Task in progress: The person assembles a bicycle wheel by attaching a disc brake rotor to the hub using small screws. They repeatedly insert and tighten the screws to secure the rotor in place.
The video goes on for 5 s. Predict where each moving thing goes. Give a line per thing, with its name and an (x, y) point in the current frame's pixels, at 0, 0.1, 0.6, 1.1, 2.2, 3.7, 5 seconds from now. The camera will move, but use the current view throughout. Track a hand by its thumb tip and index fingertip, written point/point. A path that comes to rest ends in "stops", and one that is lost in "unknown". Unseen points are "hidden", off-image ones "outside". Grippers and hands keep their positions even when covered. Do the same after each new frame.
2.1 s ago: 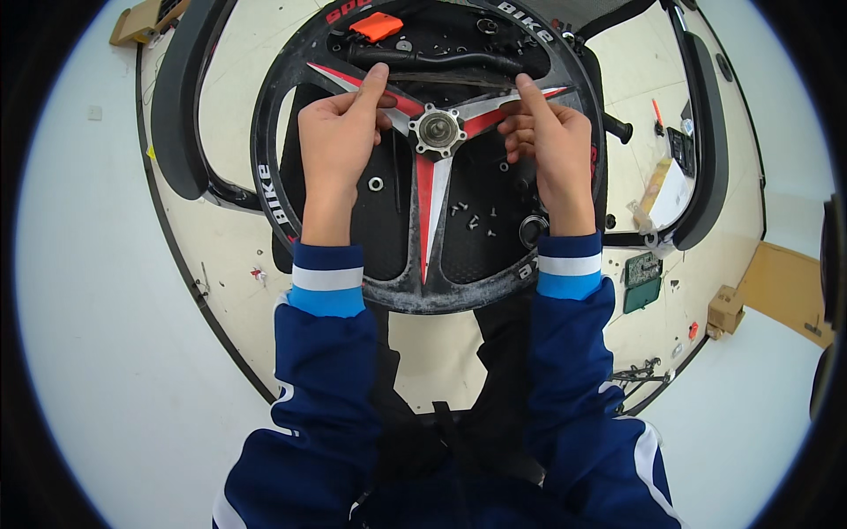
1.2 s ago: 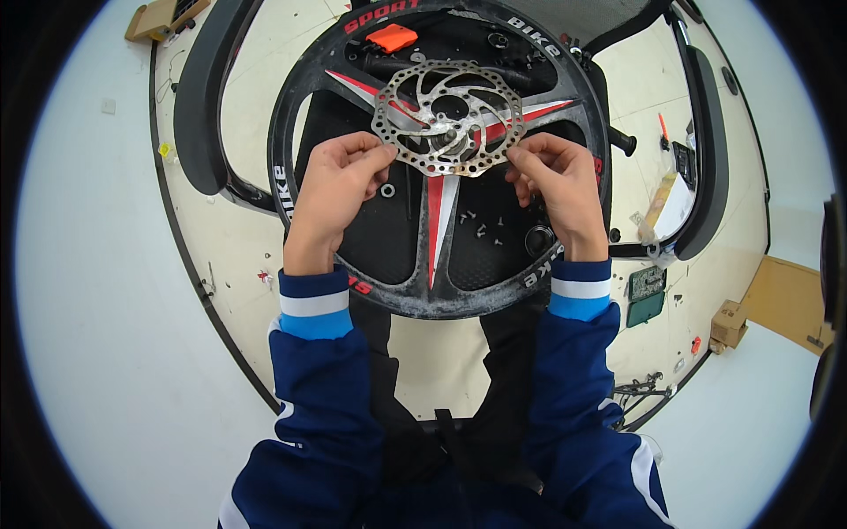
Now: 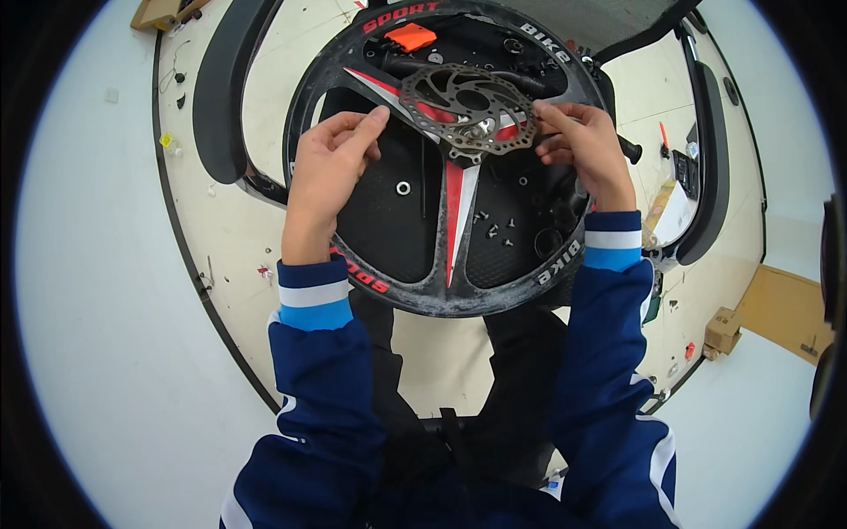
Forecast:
silver disc brake rotor: (470, 106) (461, 105) (476, 110) (411, 125) (466, 94) (468, 141) (464, 140)
left hand: (385, 113)/(384, 131) (377, 110)/(378, 130) (347, 109)/(356, 128) (347, 118)/(356, 137) (345, 122)/(355, 143) (408, 122)/(402, 150) (414, 112)/(405, 129)
right hand: (538, 103)/(539, 121) (528, 102)/(532, 120) (512, 162)/(507, 184) (566, 186)/(562, 188) (562, 185)/(560, 192) (535, 143)/(534, 152) (515, 154)/(516, 180)

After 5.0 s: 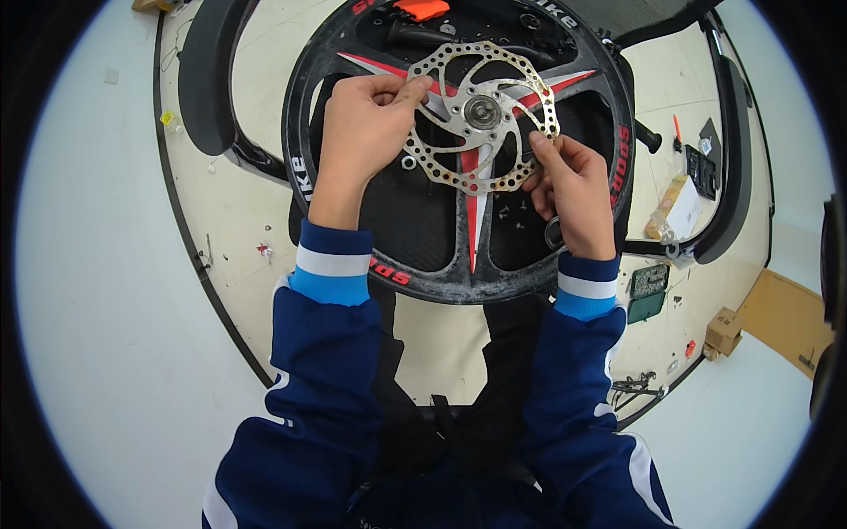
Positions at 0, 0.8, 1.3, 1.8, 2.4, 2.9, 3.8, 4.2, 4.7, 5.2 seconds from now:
black L-shaped hex key: hidden hidden hidden hidden hidden hidden (539, 151) (545, 144) (572, 117) (602, 126)
small steel screw: hidden hidden hidden hidden hidden hidden hidden hidden (611, 251) (583, 204)
left hand: (428, 83)/(418, 101) (429, 81)/(417, 99) (431, 80)/(420, 101) (430, 78)/(421, 105) (382, 46)/(393, 95) (376, 47)/(388, 92) (525, 218)/(514, 201) (524, 219)/(521, 216) (600, 258)/(600, 243) (573, 217)/(586, 191)
right hand: (536, 134)/(535, 162) (539, 128)/(540, 162) (541, 128)/(541, 157) (545, 131)/(547, 150) (530, 214)/(530, 201) (558, 153)/(551, 142) (551, 162)/(556, 151) (561, 153)/(559, 147) (580, 143)/(582, 140) (564, 154)/(573, 148)

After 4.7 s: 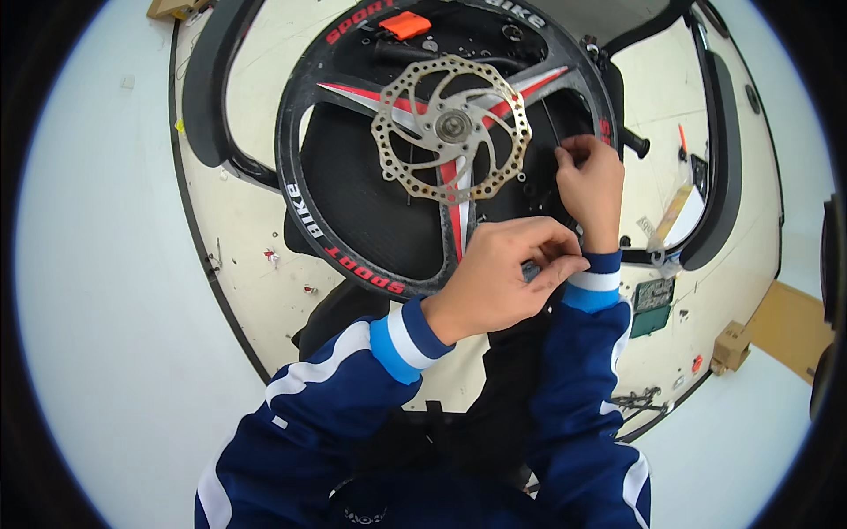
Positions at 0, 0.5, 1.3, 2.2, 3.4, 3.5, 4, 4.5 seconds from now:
black L-shaped hex key: (552, 126) (579, 133) (636, 151) (529, 146) hidden hidden hidden hidden
small steel screw: (582, 257) (540, 208) (463, 135) (455, 153) (352, 121) (357, 121) (360, 125) (383, 135)
left hand: (571, 264)/(571, 249) (528, 222)/(545, 196) (447, 152)/(455, 130) (443, 163)/(446, 123) (352, 126)/(340, 113) (359, 124)/(348, 112) (363, 130)/(351, 118) (383, 143)/(376, 124)
right hand: (562, 152)/(565, 149) (544, 163)/(554, 157) (600, 165)/(600, 171) (486, 156)/(486, 141) (547, 156)/(555, 163) (494, 186)/(503, 185) (400, 225)/(409, 206) (392, 237)/(398, 209)

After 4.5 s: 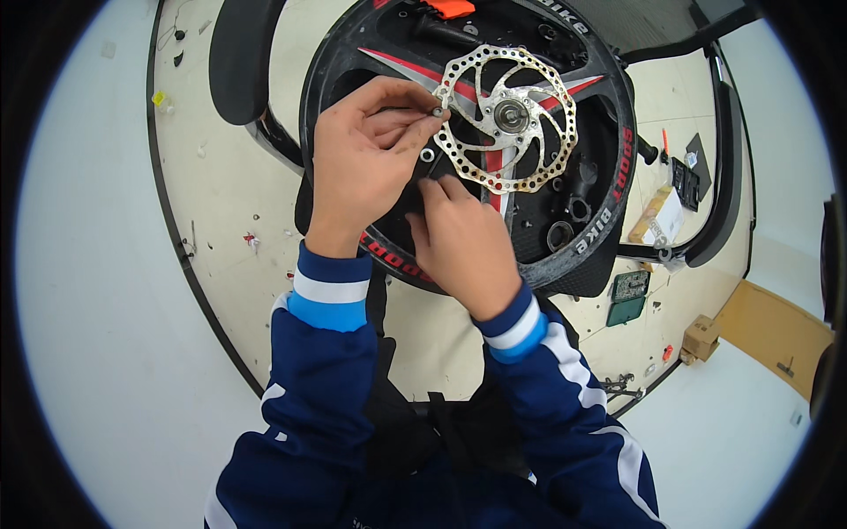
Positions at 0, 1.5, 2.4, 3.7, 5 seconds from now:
black L-shaped hex key: hidden (584, 185) (622, 139) (615, 149) (565, 111)
small steel screw: (438, 112) (498, 104) (538, 136) (528, 127) (487, 114)
left hand: (438, 121)/(431, 99) (496, 106)/(494, 70) (529, 137)/(534, 122) (523, 135)/(529, 116) (472, 129)/(487, 111)
right hand: (422, 221)/(429, 192) (587, 179)/(584, 166) (589, 140)/(589, 122) (562, 138)/(568, 131) (507, 115)/(519, 116)

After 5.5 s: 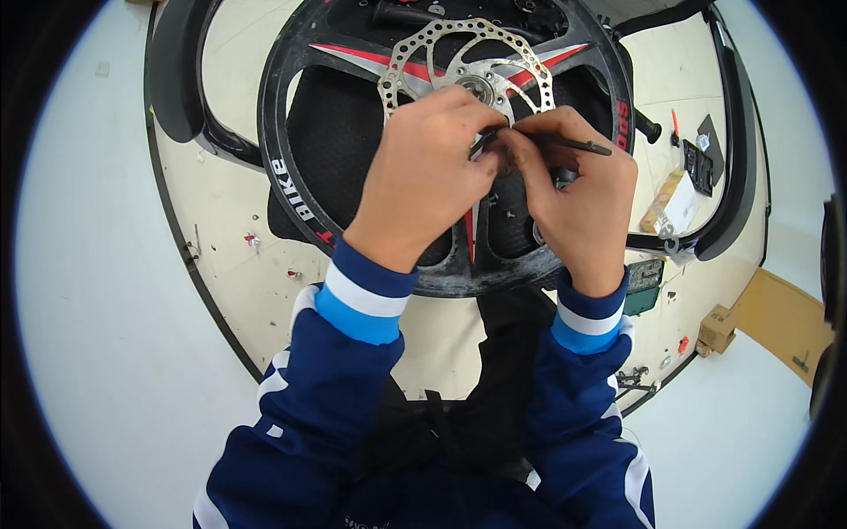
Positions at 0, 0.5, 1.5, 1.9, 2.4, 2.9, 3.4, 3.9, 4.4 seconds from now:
black L-shaped hex key: (562, 142) (552, 123) (562, 126) (560, 128) (632, 135) (615, 136) stops
small steel screw: (500, 134) (482, 120) (494, 120) (492, 121) (488, 120) stops
left hand: (485, 145)/(499, 116) (481, 134)/(485, 105) (482, 134)/(484, 115) (478, 132)/(483, 110) (482, 135)/(485, 112) (492, 197)/(492, 184) (510, 227)/(510, 221) (439, 119)/(441, 102) (456, 121)/(456, 106)
right hand: (512, 135)/(522, 130) (508, 122)/(511, 117) (522, 126)/(525, 123) (516, 127)/(521, 123) (596, 123)/(597, 121) (585, 131)/(589, 132) (578, 131)/(582, 135) (580, 128)/(584, 130) (581, 126)/(584, 127)

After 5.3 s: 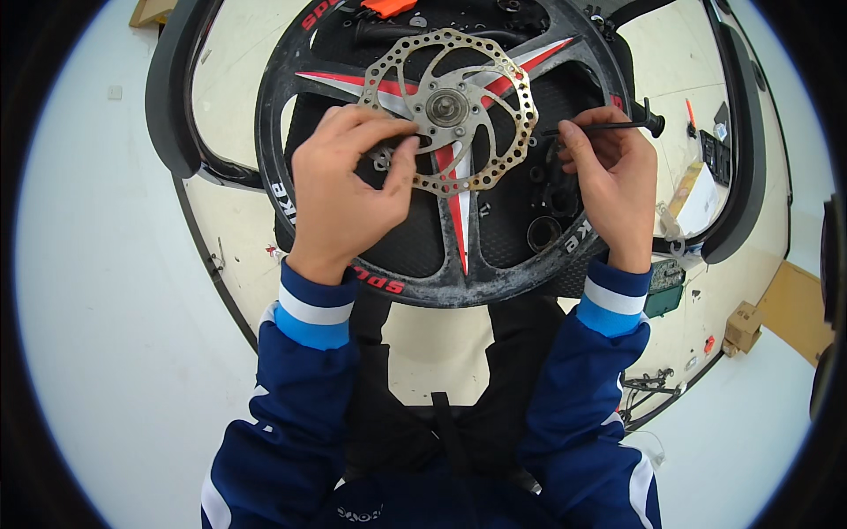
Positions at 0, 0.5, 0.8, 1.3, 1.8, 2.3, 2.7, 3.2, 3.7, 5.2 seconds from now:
black L-shaped hex key: (602, 127) (604, 126) (604, 128) (599, 124) (580, 122) (558, 95) (560, 93) (558, 92) (558, 92) hidden
small steel screw: (420, 134) (403, 130) (393, 128) (376, 125) (412, 99) (412, 98) (420, 104) stops
small steel screw: (484, 209) (484, 209) (484, 209) (484, 209) (484, 209) (484, 209) (484, 209) (484, 209) (484, 209) (465, 149)
left hand: (404, 143)/(409, 123) (390, 181)/(388, 167) (414, 158)/(411, 137) (370, 136)/(364, 114) (406, 106)/(408, 88) (402, 107)/(407, 86) (409, 112)/(416, 91) (411, 115)/(422, 94) (413, 111)/(414, 94) (374, 89)/(368, 84)
right hand: (567, 127)/(573, 128) (568, 128)/(575, 130) (566, 131)/(573, 133) (563, 127)/(570, 130) (544, 125)/(549, 128) (527, 122)/(541, 127) (529, 120)/(544, 125) (529, 120)/(541, 124) (527, 121)/(540, 123) (471, 159)/(482, 140)

